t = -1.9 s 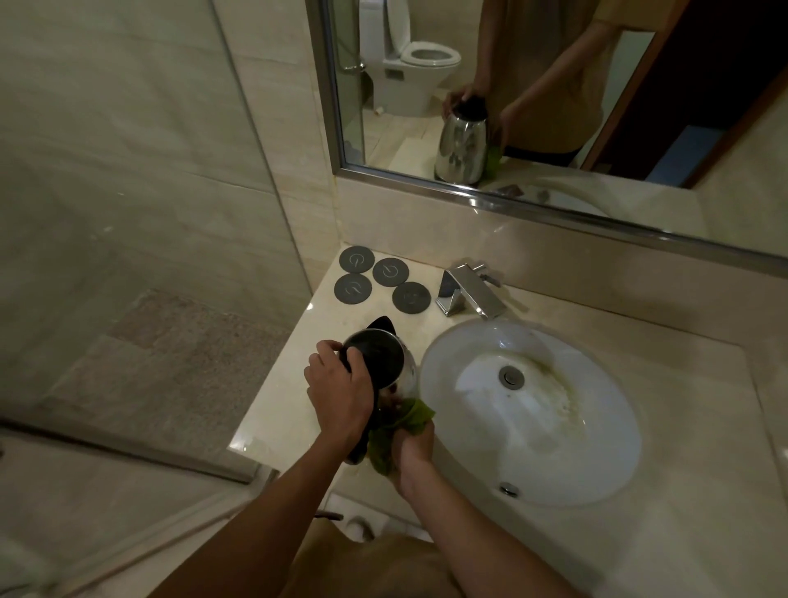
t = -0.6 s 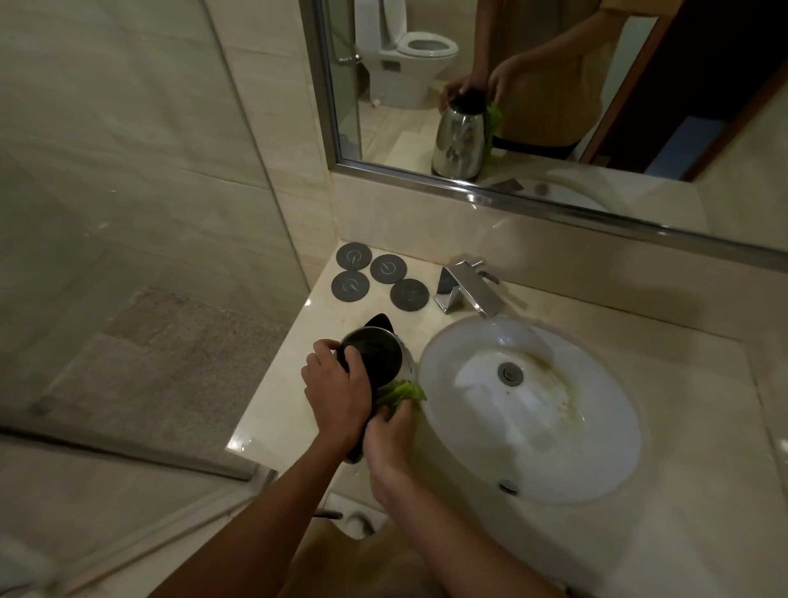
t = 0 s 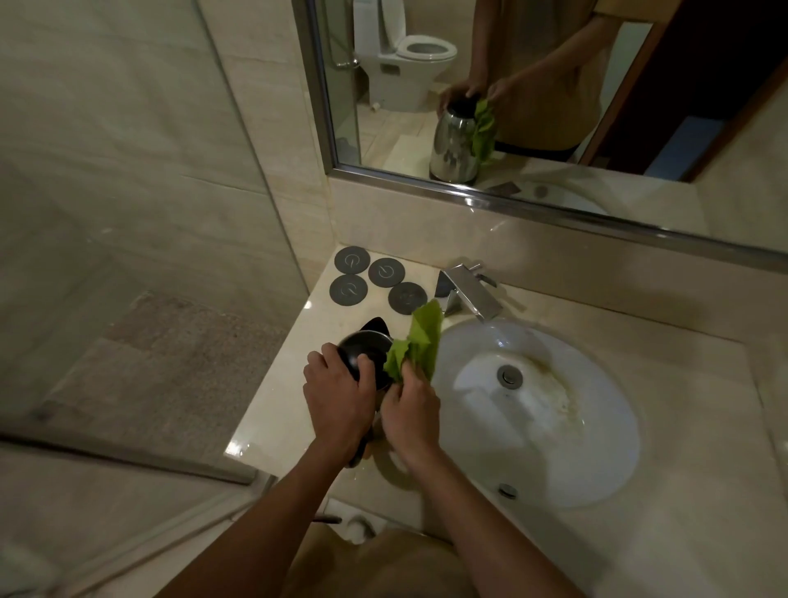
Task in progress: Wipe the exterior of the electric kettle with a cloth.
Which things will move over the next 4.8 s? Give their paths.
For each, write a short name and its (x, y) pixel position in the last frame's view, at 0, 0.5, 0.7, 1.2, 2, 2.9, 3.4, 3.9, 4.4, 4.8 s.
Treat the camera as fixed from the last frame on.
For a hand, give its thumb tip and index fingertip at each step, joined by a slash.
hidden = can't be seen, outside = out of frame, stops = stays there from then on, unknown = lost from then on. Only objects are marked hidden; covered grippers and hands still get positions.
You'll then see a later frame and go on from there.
steel electric kettle: (372, 360) (376, 374) (382, 380) (390, 385) (391, 386) (390, 386) (397, 399) (396, 402) (401, 417) (391, 434)
green cloth: (417, 343) (417, 370) (422, 359) (440, 378) (426, 396) (418, 415) (434, 423) (431, 433) (435, 452) (430, 405)
left hand: (362, 354)/(345, 361) (399, 380)/(360, 349) (398, 390)/(368, 340) (402, 392)/(381, 337) (396, 362)/(376, 349) (398, 368)/(379, 344) (402, 393)/(402, 350) (402, 378)/(392, 350) (410, 387)/(405, 357) (400, 371)/(402, 368)
right hand: (398, 378)/(390, 364) (410, 391)/(403, 382) (420, 377)/(415, 362) (439, 394)/(443, 383) (433, 372)/(426, 392) (430, 393)/(422, 389) (445, 395)/(435, 399) (437, 427)/(430, 411) (444, 440)/(430, 434) (435, 417)/(430, 390)

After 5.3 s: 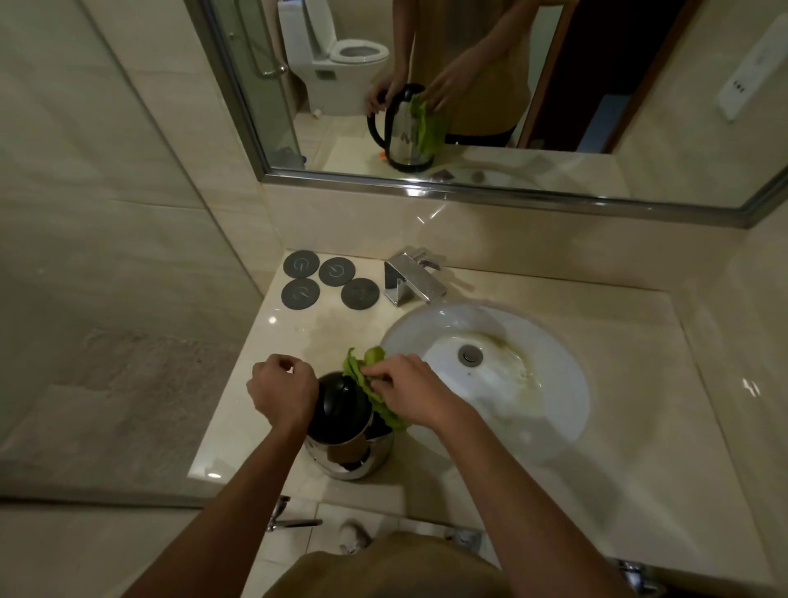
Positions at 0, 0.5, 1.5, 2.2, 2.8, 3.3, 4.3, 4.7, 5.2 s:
steel electric kettle: (343, 422) (342, 424) (343, 423) (340, 422) (327, 430) stops
left hand: (292, 366)/(297, 364) (292, 367)/(300, 363) (289, 366)/(303, 365) (302, 363)/(306, 358) (320, 349)/(308, 339) (333, 329)/(338, 328) (343, 337)/(341, 330) stops
right hand: (375, 381)/(359, 364) (378, 383)/(362, 369) (380, 382)/(366, 364) (380, 384)/(364, 367) (377, 397)/(361, 380) (378, 385)/(354, 377) (378, 386)/(365, 387) (375, 384)/(354, 371) (373, 387)/(356, 373)

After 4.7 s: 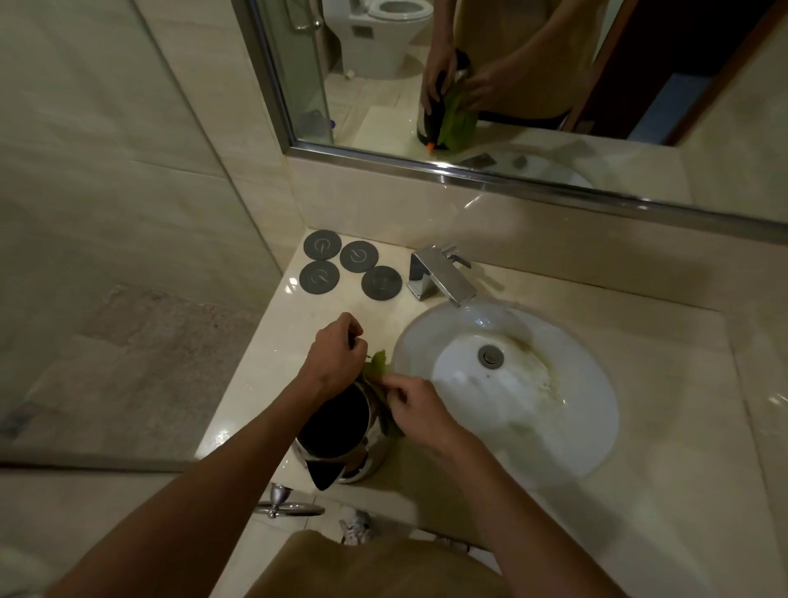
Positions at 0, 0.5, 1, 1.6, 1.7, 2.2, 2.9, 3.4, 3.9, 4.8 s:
green cloth: (378, 375) (377, 379) (381, 386) (381, 377) (392, 405) (396, 401) (399, 407) (377, 395) stops
right hand: (391, 391)/(370, 374) (388, 390)/(371, 373) (392, 395)/(378, 377) (390, 397)/(377, 377) (400, 418)/(386, 398) (396, 408)/(404, 398) (389, 428)/(388, 407) (378, 396)/(369, 371) (377, 410)/(371, 373) (383, 411)/(370, 377)

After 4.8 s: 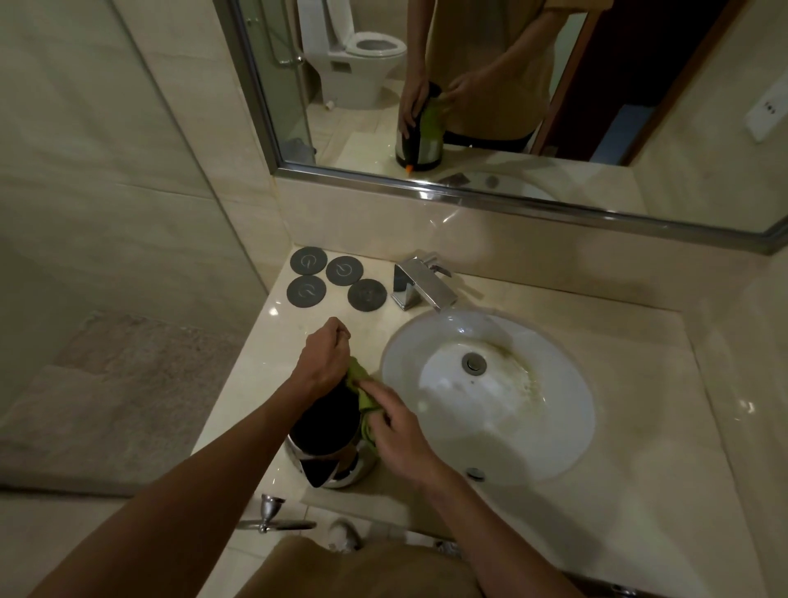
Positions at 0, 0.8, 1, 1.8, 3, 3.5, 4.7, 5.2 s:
steel electric kettle: (329, 432) (331, 430) (332, 427) (330, 433) (314, 427) (305, 424) (307, 421) (313, 419)
green cloth: (363, 396) (368, 390) (367, 390) (369, 400) (316, 370) (300, 369) (336, 367) (332, 372)
left hand: (341, 331)/(349, 337) (341, 329)/(348, 334) (342, 329)/(350, 334) (335, 329)/(338, 333) (332, 451)/(290, 378) (310, 445)/(276, 374) (313, 441)/(283, 373) (307, 440)/(287, 367)
right hand: (374, 409)/(360, 378) (367, 362)/(357, 383) (368, 370)/(369, 382) (367, 402)/(352, 383) (325, 403)/(299, 383) (302, 397)/(281, 379) (345, 362)/(335, 364) (330, 359)/(318, 360)

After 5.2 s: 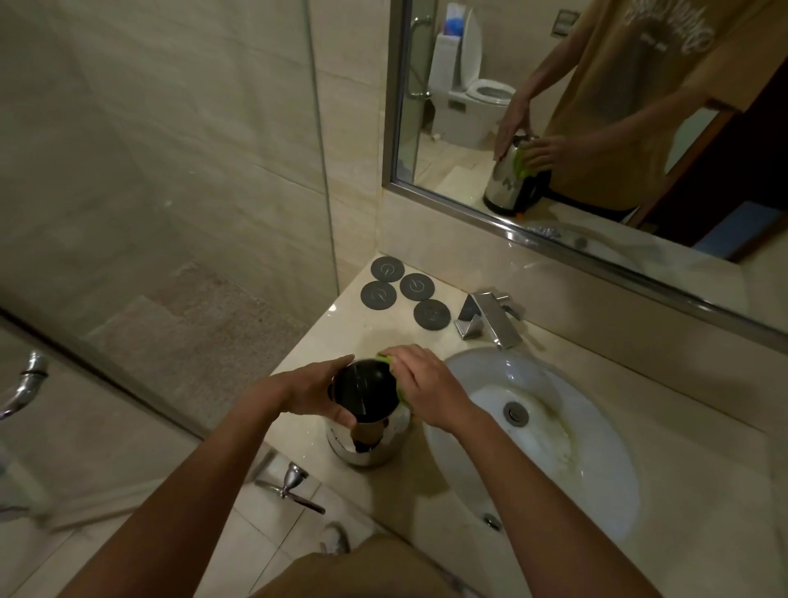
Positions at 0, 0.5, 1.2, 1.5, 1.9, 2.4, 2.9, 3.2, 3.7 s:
steel electric kettle: (367, 406) (355, 419) (340, 418) (347, 414) (364, 406) (377, 416) stops
green cloth: (393, 370) (357, 368) (361, 365) (360, 380) (403, 390) (417, 404) (442, 441) (432, 407) (464, 414)
left hand: (355, 423)/(352, 354) (359, 424)/(349, 388) (349, 428)/(339, 377) (347, 429)/(338, 376) (351, 424)/(343, 379) (396, 435)/(393, 357) (398, 439)/(401, 368) (397, 438)/(401, 367) (474, 452)/(486, 372)
right hand: (396, 358)/(383, 356) (349, 411)/(346, 395) (355, 423)/(345, 373) (366, 432)/(348, 409) (394, 377)/(388, 364) (422, 393)/(419, 392) (468, 420)/(458, 405) (440, 398)/(433, 391) (479, 383)/(466, 386)

